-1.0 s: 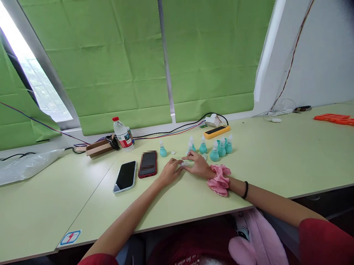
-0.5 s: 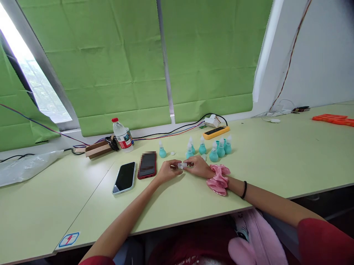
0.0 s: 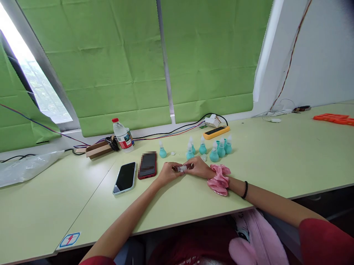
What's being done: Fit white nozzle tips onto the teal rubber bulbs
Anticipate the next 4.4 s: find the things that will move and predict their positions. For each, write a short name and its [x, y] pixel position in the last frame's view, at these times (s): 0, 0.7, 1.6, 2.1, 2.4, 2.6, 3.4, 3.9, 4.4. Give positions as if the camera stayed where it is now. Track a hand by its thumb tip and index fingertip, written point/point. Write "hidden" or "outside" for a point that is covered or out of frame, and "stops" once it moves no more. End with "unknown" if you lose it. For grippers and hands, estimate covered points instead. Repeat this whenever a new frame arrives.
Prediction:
translucent white nozzle tip: [182, 169] [183, 169] [184, 171] [184, 170] [183, 167] [182, 168] [172, 160] [173, 166] [176, 170]
teal rubber bulb: hidden hidden hidden hidden hidden [225, 128] [180, 168] [182, 169] [182, 171]
left hand: [184, 173]/[184, 167] [184, 173]/[185, 169] [184, 175]/[186, 169] [185, 173]/[185, 168] [184, 169]/[186, 165] [184, 169]/[184, 166] [172, 155]/[172, 162] [175, 159]/[173, 166] [174, 160]/[173, 172]
right hand: [186, 171]/[182, 168] [186, 172]/[182, 170] [193, 143]/[191, 140] unknown

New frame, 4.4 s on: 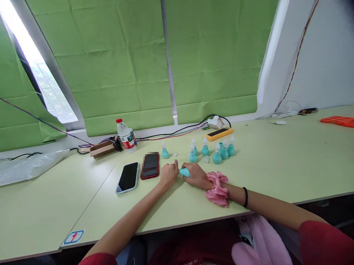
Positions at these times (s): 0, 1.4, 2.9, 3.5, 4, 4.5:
translucent white nozzle tip: [178, 171] [185, 156] [178, 166] [177, 161] [167, 154] [169, 155]
teal rubber bulb: [185, 172] [192, 159] [186, 168] [185, 165] [171, 160] [172, 162]
small clear cap: [175, 154] hidden [175, 164] [174, 160] hidden hidden
left hand: [177, 161]/[175, 173] [176, 159]/[179, 158] [174, 164]/[175, 163] [176, 159]/[178, 159] [172, 156]/[171, 152] [170, 157]/[166, 145]
right hand: [186, 175]/[182, 173] [186, 158]/[189, 162] [182, 171]/[184, 170] [179, 166]/[183, 170] [190, 160]/[188, 158] [201, 154]/[201, 157]

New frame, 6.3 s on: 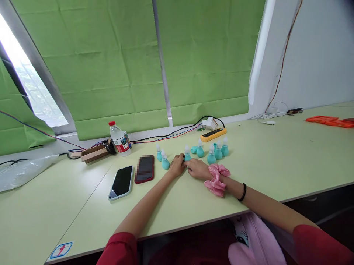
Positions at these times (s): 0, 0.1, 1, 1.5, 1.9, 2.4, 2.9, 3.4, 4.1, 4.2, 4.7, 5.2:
left hand: [183, 164]/[186, 158] [182, 164]/[186, 158] [184, 164]/[190, 160] [178, 169]/[184, 167] [181, 169]/[181, 165] [178, 169]/[180, 169] [180, 170]/[181, 170] [185, 167]/[185, 166] [182, 170]/[184, 167] [182, 170]/[184, 167] [181, 170]/[184, 166] [180, 171]/[185, 170]

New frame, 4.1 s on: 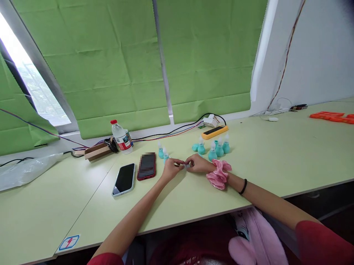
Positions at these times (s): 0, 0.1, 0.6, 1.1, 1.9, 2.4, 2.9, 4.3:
translucent white nozzle tip: [187, 166] [187, 166] [186, 165] [186, 166] [185, 165] [185, 165] [185, 165] [177, 166]
left hand: [183, 166]/[185, 164] [183, 166]/[186, 164] [182, 166]/[186, 163] [182, 168]/[187, 167] [181, 169]/[183, 162] [182, 169]/[183, 163] [182, 168]/[185, 167] [175, 169]/[175, 164]
right hand: [189, 169]/[184, 167] [189, 169]/[184, 167] [188, 168]/[183, 164] [188, 169]/[185, 164] [187, 168]/[182, 165] [187, 168]/[183, 167] [186, 168]/[184, 162] [198, 150]/[194, 151]

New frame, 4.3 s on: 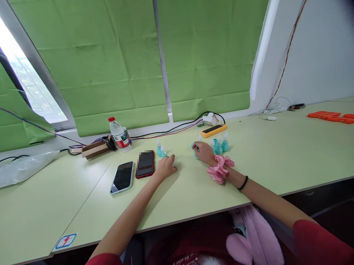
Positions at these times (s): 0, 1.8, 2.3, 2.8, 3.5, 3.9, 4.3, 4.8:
translucent white nozzle tip: [175, 164] hidden [178, 164] [179, 164] [174, 156] [180, 161] [181, 163] [182, 166]
teal rubber bulb: [215, 144] [215, 144] hidden hidden [186, 162] [187, 163] [188, 164] [193, 168]
teal bulb with white nozzle: [193, 146] [184, 151] stops
left hand: [174, 167]/[174, 163] [181, 167]/[179, 166] [179, 167]/[181, 164] [179, 169]/[180, 162] [175, 153]/[176, 155] [182, 161]/[183, 161] [183, 163]/[181, 164] [186, 167]/[183, 165]

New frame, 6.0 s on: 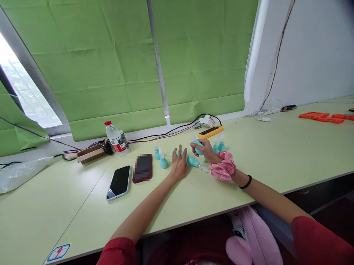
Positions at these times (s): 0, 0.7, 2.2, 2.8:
translucent white nozzle tip: [194, 139] [185, 152] [181, 159] [185, 155]
teal rubber bulb: [199, 146] [193, 153] [189, 161] [189, 162]
left hand: [185, 165]/[187, 150] [179, 165]/[179, 152] [175, 162]/[177, 165] [180, 171]/[181, 169]
right hand: [191, 143]/[195, 150] [185, 154]/[191, 159] [183, 165]/[186, 166] [184, 160]/[182, 155]

